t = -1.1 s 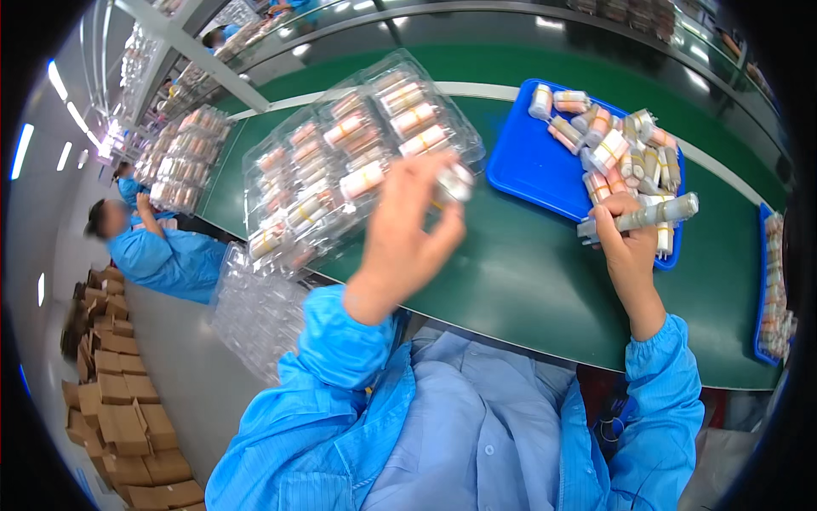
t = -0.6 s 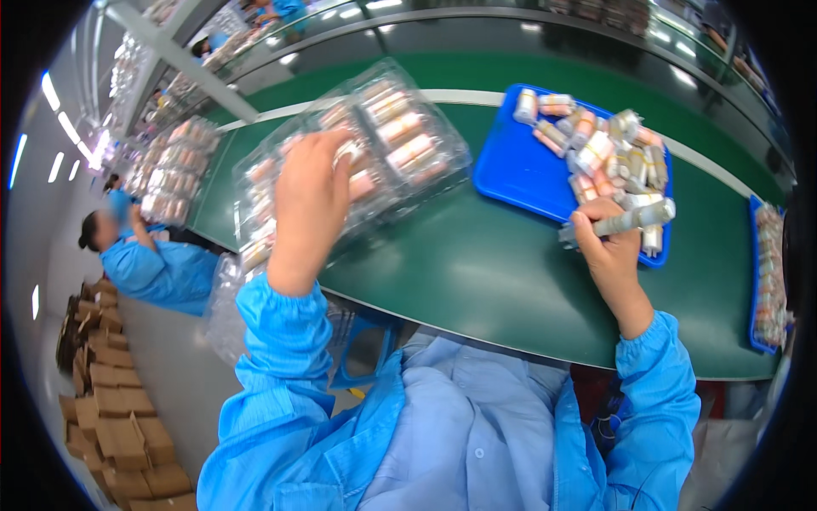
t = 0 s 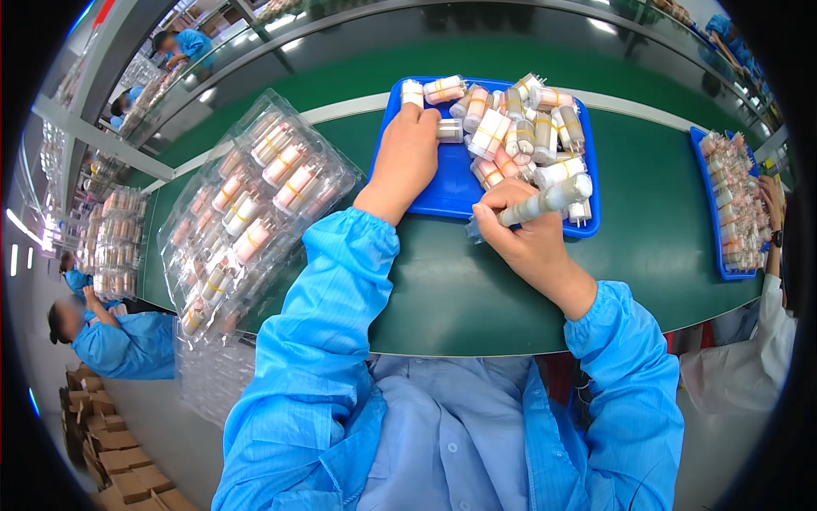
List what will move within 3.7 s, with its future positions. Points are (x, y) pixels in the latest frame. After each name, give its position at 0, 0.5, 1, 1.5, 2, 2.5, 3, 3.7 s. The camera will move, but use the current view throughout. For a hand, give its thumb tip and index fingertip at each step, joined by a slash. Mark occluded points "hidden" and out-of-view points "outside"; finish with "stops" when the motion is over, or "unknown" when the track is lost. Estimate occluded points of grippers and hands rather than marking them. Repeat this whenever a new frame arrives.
gray syringe-like applicator: (532, 207) (541, 196) (528, 203) (539, 198) (542, 190) (525, 196) (538, 199) (526, 212)
banded bundle of three white-capped tubes: (412, 96) (453, 228) (460, 237) (462, 239) (460, 234) (460, 238) (314, 177) (298, 187)
banded bundle of pink and olive tubes: (446, 130) (403, 160) (403, 160) (403, 160) (403, 160) (403, 160) (403, 160) hidden
left hand: (432, 141)/(433, 117) (461, 248)/(458, 209) (471, 254)/(466, 215) (463, 258)/(458, 201) (462, 251)/(456, 195) (465, 256)/(462, 201) (303, 196)/(282, 152) (429, 131)/(427, 110)

